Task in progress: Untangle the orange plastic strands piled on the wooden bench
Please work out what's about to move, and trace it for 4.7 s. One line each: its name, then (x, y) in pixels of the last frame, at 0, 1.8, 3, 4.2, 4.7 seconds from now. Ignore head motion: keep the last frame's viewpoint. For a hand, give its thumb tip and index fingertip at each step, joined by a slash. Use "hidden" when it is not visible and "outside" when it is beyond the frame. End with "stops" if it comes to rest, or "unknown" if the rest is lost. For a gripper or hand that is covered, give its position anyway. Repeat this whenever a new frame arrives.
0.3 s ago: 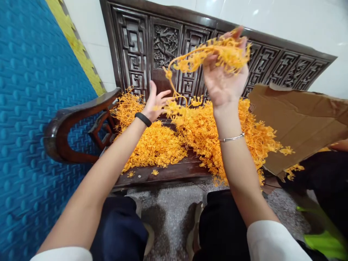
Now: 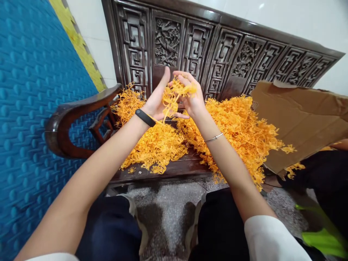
orange plastic branched sprig: (174, 98) (136, 204) (125, 213) (116, 220) (116, 221)
left hand: (164, 70)/(191, 90) outside/(163, 257) (150, 258)/(150, 255) outside/(142, 260) outside/(144, 259)
right hand: (182, 71)/(176, 74) (134, 179)/(122, 178) (143, 171)/(132, 168) (115, 176)/(107, 167) (120, 170)/(111, 166)

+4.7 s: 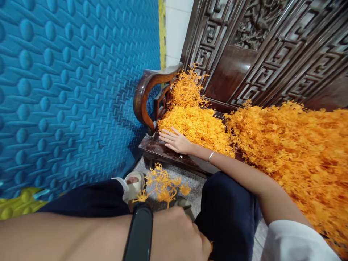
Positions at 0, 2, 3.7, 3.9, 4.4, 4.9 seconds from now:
orange plastic branched sprig: (164, 188) hidden hidden hidden hidden (206, 161)
right hand: (166, 145)/(158, 138) (192, 156)/(184, 151) (192, 154)/(182, 147) (192, 154)/(183, 146) unknown

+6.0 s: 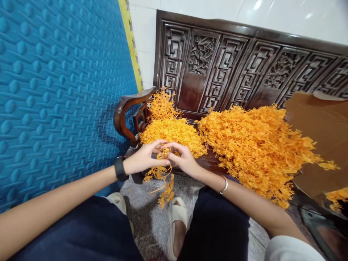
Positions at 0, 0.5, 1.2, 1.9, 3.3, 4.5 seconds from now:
orange plastic branched sprig: (162, 171) (158, 169) (154, 167) (158, 154) (145, 163) hidden
right hand: (168, 154)/(163, 152) (163, 139)/(164, 137) (181, 121)/(182, 121) (169, 126)/(169, 117) (151, 139)/(155, 140) (163, 122)/(162, 122)

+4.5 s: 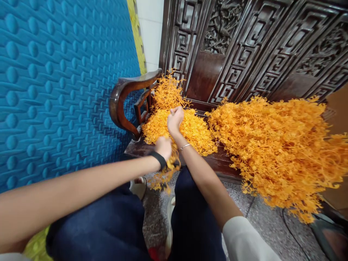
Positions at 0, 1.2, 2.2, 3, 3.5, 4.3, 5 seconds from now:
orange plastic branched sprig: hidden (163, 154) (158, 157) (165, 159) (167, 159) (177, 150) (167, 146)
right hand: (169, 114)/(169, 114) (171, 128)/(171, 125) (176, 119)/(175, 115) (164, 132)/(168, 128) (165, 129)/(169, 126) unknown

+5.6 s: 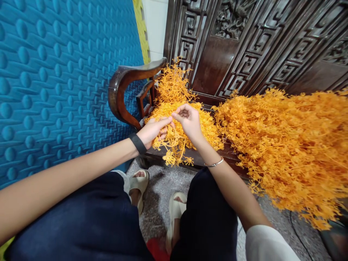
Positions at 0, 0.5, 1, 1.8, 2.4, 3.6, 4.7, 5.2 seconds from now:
orange plastic branched sprig: (174, 144) (173, 147) (172, 151) (165, 156) (161, 159) (163, 151) (148, 140) (147, 143)
left hand: (174, 121)/(174, 130) (174, 128)/(173, 135) (173, 143)/(167, 139) unknown
right hand: (176, 108)/(183, 111) (186, 110)/(190, 102) (159, 136)/(154, 129) (180, 109)/(179, 112) (187, 109)/(186, 105) (172, 133)/(165, 123) (173, 129)/(176, 125) (160, 132)/(165, 129)

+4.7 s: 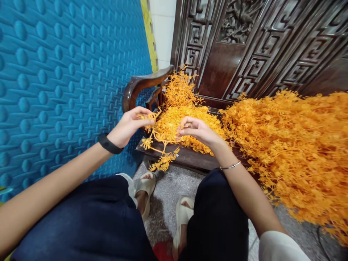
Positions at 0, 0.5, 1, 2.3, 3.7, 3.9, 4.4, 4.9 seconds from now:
orange plastic branched sprig: (157, 142) (157, 145) (156, 148) (165, 154) (166, 157) (160, 157) (167, 150) (170, 146)
left hand: (156, 122)/(152, 115) (172, 130)/(173, 124) (167, 128)/(171, 130) (175, 122)/(173, 132) (166, 125)/(169, 132) (166, 125)/(167, 132) (166, 117)/(169, 118) (168, 118)/(167, 121)
right hand: (181, 133)/(184, 129) (168, 135)/(173, 132) (177, 130)/(175, 124) (177, 113)/(179, 115) (163, 136)/(165, 136) (169, 125)/(173, 125) (175, 119)/(178, 119) (174, 116)/(176, 116)

